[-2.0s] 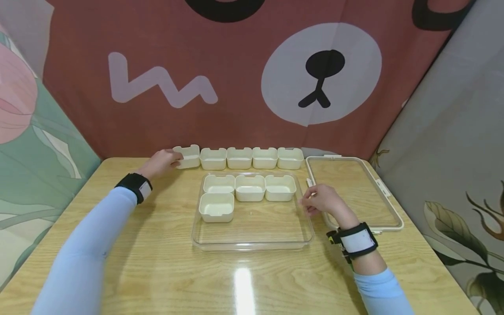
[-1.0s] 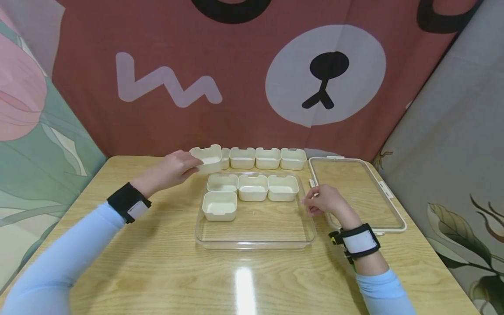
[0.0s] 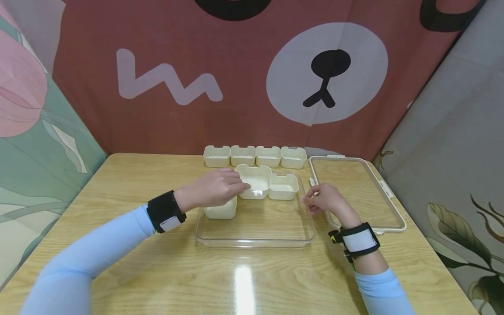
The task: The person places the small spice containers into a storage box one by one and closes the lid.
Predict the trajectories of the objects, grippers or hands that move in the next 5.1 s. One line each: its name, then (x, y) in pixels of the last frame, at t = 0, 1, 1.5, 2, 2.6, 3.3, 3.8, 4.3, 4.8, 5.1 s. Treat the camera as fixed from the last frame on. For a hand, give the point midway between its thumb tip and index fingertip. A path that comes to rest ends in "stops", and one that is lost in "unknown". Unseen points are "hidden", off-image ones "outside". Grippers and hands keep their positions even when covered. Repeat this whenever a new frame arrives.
small cream spice container: (254, 179) (263, 192) (261, 198) (258, 200) (255, 204) stops
left hand: (246, 189) (258, 202) (255, 207) (250, 210) (246, 213) (246, 214) (248, 214) (237, 174) (216, 159) (212, 158)

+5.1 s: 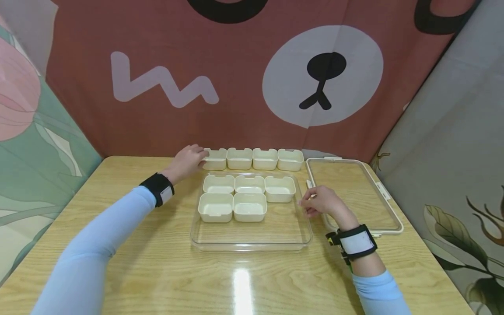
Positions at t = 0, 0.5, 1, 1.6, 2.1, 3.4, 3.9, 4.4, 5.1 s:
small cream spice container: (215, 158) (215, 158) (216, 159) (215, 158) (215, 150) (270, 169) (281, 183) (288, 194) (289, 204)
left hand: (208, 160) (209, 162) (210, 164) (210, 163) (212, 158) (264, 179) (275, 192) (278, 201) (279, 210)

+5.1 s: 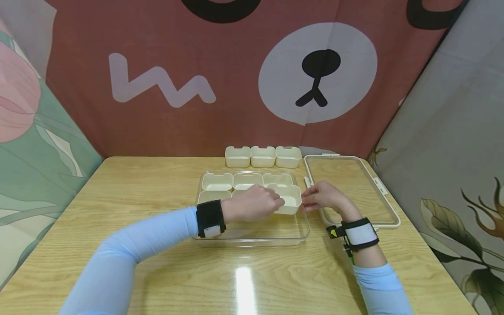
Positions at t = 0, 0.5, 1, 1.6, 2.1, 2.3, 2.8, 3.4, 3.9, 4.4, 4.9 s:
left hand: (276, 206) (274, 211) (274, 210) (276, 210) (276, 209) (277, 210) (280, 211) (254, 169) (241, 156) (237, 154) (236, 157)

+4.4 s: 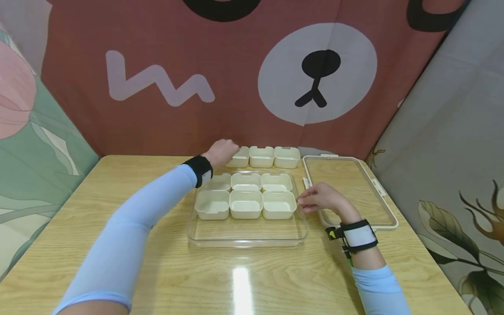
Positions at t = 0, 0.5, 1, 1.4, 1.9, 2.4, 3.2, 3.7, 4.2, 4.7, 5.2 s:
small cream spice container: (239, 157) (240, 157) (239, 157) (239, 157) (235, 151) (232, 148) (225, 161) (213, 181) (214, 209) (213, 221) (211, 223)
left hand: (236, 154) (234, 157) (235, 158) (235, 157) (233, 154) (230, 152) (217, 168) (203, 192) (200, 221) (198, 232) (196, 234)

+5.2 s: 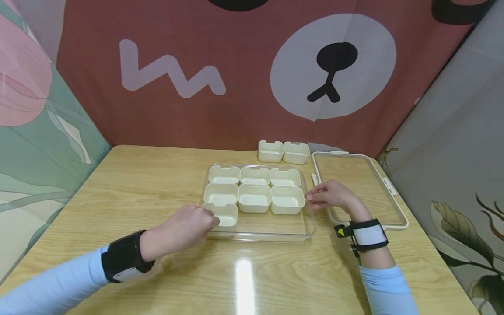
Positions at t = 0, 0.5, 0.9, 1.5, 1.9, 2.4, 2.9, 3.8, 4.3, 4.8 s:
left hand: (206, 227) (207, 231) (214, 235) (222, 224) (248, 180) (271, 149) (267, 144) (267, 154) (269, 153) (266, 147)

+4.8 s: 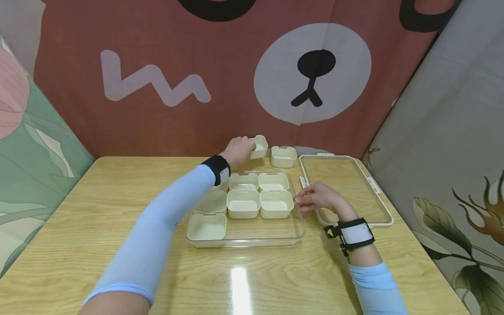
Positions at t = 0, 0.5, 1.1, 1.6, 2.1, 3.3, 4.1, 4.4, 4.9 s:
small cream spice container: (257, 146) (257, 144) (257, 164) (252, 194) (246, 217) (246, 226) stops
left hand: (253, 152) (250, 152) (246, 174) (237, 204) (227, 229) (232, 240) (239, 247) (244, 242) (267, 177)

